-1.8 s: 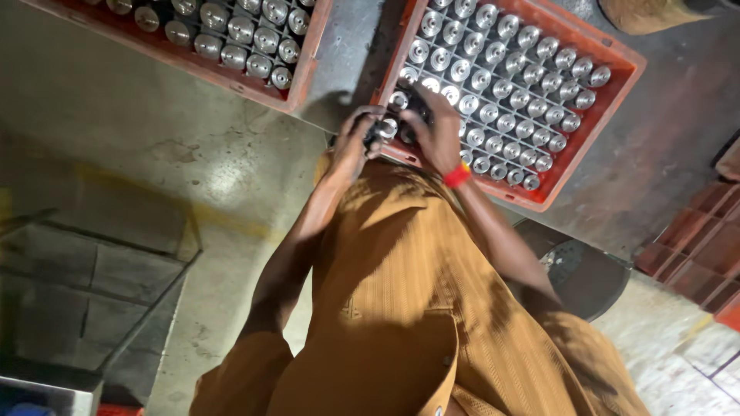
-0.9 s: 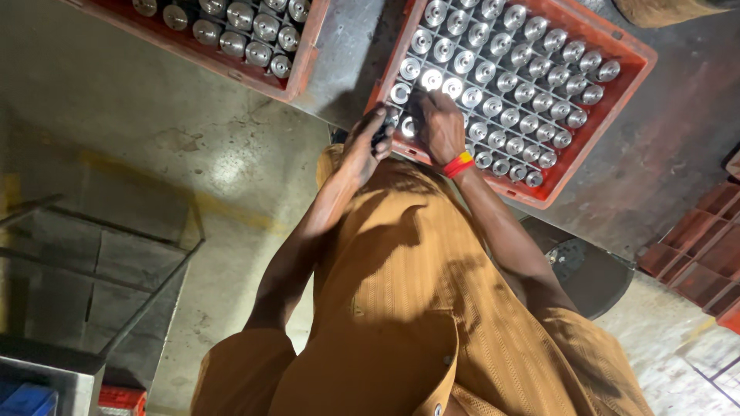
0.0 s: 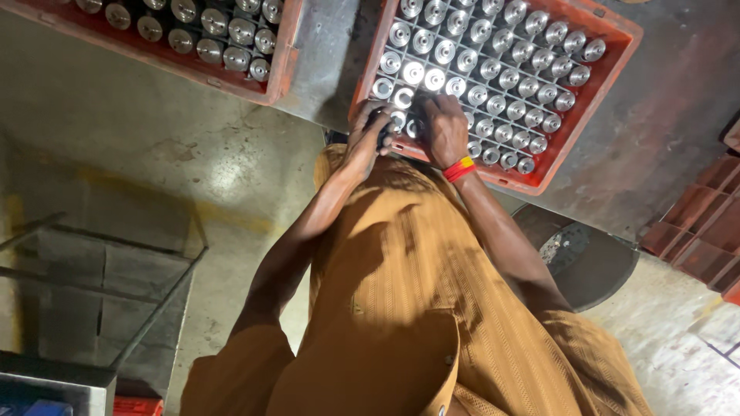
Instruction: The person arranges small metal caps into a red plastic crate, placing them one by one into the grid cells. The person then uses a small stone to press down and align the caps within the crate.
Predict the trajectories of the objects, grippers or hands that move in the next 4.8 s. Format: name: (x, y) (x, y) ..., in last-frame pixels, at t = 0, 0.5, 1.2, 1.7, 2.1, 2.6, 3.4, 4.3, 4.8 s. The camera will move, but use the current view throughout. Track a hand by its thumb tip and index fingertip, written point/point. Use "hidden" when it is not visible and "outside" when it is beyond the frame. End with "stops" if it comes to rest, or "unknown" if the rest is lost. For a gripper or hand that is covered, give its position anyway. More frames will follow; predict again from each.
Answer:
handful of small black caps: (380, 125) (388, 128) (408, 141) (402, 130) (415, 133) (431, 134) (438, 136) (387, 132) (336, 132)
left hand: (387, 111)/(389, 110) (404, 115)/(408, 116) (415, 118)/(423, 120) (415, 115)/(426, 115) (420, 114)/(426, 116) (442, 129)/(449, 120) (448, 131)/(449, 125) (399, 111)/(401, 113) (337, 106)/(344, 107)
right hand: (412, 127)/(424, 106) (438, 126)/(443, 114) (444, 133)/(445, 125) (442, 132)/(459, 105) (473, 133)/(485, 118) (457, 134)/(458, 122) (451, 149)/(462, 129) (534, 74)/(541, 63) unknown

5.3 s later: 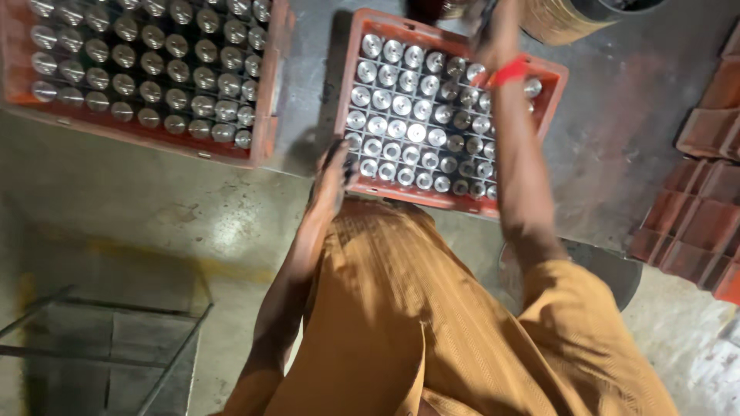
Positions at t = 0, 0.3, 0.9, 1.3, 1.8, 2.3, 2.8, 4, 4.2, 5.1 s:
handful of small black caps: (349, 169) (389, 147) (427, 165) (399, 161) (403, 177) (334, 150) (371, 148) (349, 134) stops
left hand: (345, 144)/(354, 139) (390, 131)/(413, 128) (423, 146)/(436, 147) (401, 138)/(407, 145) (409, 156)/(414, 159) (324, 131)/(342, 132) (367, 123)/(372, 149) (341, 111)/(354, 113) (343, 108)/(352, 114) (340, 110)/(352, 103)

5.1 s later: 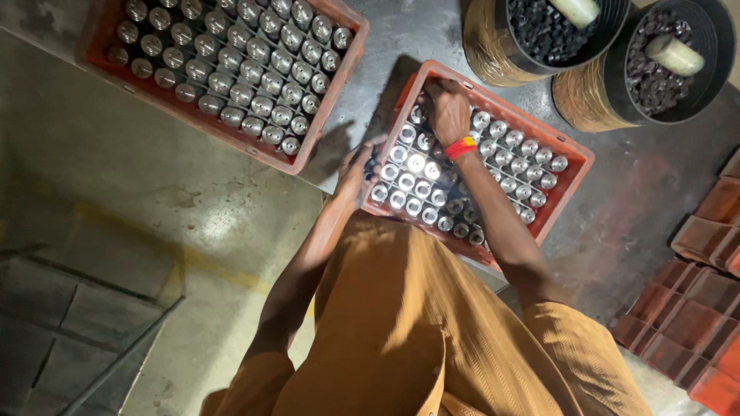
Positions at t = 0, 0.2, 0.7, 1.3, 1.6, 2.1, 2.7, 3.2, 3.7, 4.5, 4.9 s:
handful of small black caps: (372, 166) (384, 174) (370, 182) (385, 187) (381, 178) (387, 178) (383, 170) (373, 173) (392, 172) (377, 180) (387, 186)
left hand: (371, 144)/(383, 141) (392, 158)/(394, 144) (368, 162)/(374, 169) (392, 169)/(395, 170) (384, 157)/(389, 160) (389, 152)/(401, 157) (395, 157)/(399, 152) (370, 147)/(377, 157) (390, 156)/(390, 153) (383, 162)/(389, 167) (394, 172)/(398, 168)
right hand: (425, 99)/(428, 80) (417, 139)/(415, 134) (417, 175)/(410, 159) (418, 164)/(420, 157) (427, 148)/(424, 137) (423, 154)/(425, 145) (416, 147)/(427, 129) (440, 109)/(436, 99) (400, 174)/(399, 164) (421, 178)/(423, 163) (425, 171)/(428, 162)

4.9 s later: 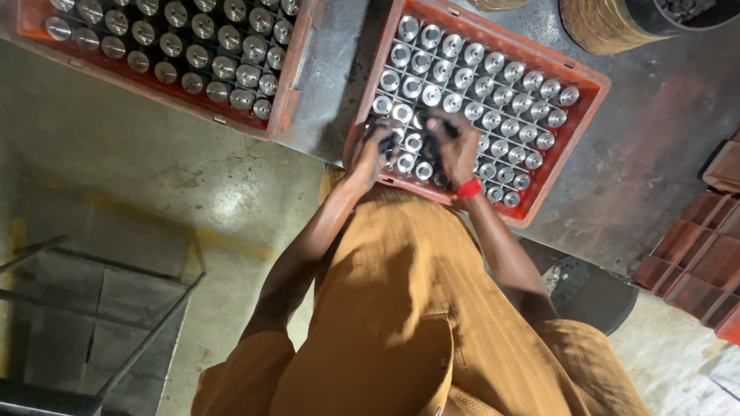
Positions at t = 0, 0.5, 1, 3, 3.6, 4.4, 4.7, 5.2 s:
handful of small black caps: (386, 143) (379, 132) (384, 139) (357, 148) (353, 137) (410, 147) (391, 144) (397, 145)
left hand: (393, 127)/(397, 123) (390, 114)/(392, 118) (381, 119)/(384, 116) (358, 120)/(365, 122) (354, 107)/(362, 109) (410, 125)/(420, 129) (386, 125)/(401, 121) (395, 125)/(408, 125)
right hand: (425, 123)/(428, 112) (429, 112)/(437, 91) (449, 80)/(448, 69) unknown

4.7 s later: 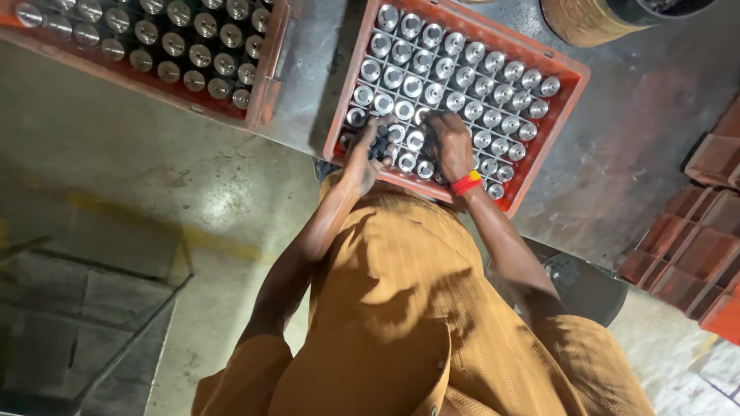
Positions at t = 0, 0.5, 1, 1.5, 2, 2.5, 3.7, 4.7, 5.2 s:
handful of small black caps: (380, 143) (386, 144) (389, 157) (369, 160) (366, 164) (370, 160) (427, 183) (356, 147) (361, 146)
shiny metal cylinder: (434, 94) (434, 94) (434, 94) (434, 94) (434, 94) (448, 103) (485, 177) (438, 96) (441, 89)
left hand: (375, 124)/(390, 121) (384, 125)/(397, 124) (392, 137)/(399, 138) (369, 137)/(381, 144) (368, 134)/(366, 152) (383, 130)/(379, 143) (464, 193)/(473, 132) (348, 119)/(362, 128) (357, 121)/(369, 128)
right hand: (431, 130)/(429, 116) (427, 132)/(429, 122) (405, 150)/(404, 139) (433, 108)/(444, 86) (454, 106)/(451, 88) (437, 114)/(454, 87) (457, 186)/(500, 155) (430, 109)/(448, 87) (428, 109)/(444, 84)

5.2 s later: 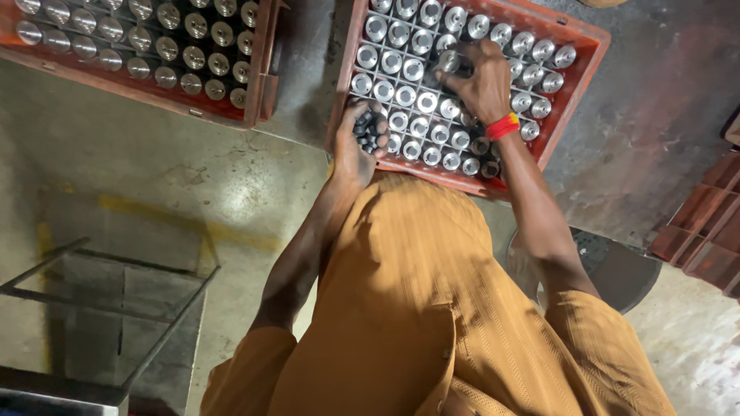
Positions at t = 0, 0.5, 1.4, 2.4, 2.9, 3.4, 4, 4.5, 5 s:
handful of small black caps: (368, 131) (381, 137) (388, 129) (392, 124) (391, 122) (385, 116) (399, 127) (397, 136) (418, 139)
shiny metal cylinder: (450, 62) (433, 77) stops
left hand: (362, 104)/(375, 111) (377, 108)/(388, 115) (381, 95)/(394, 104) (390, 100)/(401, 108) (396, 97)/(407, 92) (380, 90)/(397, 93) (404, 107)/(412, 120) (391, 112)/(405, 123) (420, 111)/(431, 107)
right hand: (438, 85)/(452, 56) (460, 86)/(463, 81) (440, 99)/(439, 81) (441, 81)/(444, 69) (442, 60)/(447, 45) (455, 40)/(460, 26) (424, 107)/(427, 90) (450, 124)/(449, 104) (435, 119)/(429, 120)

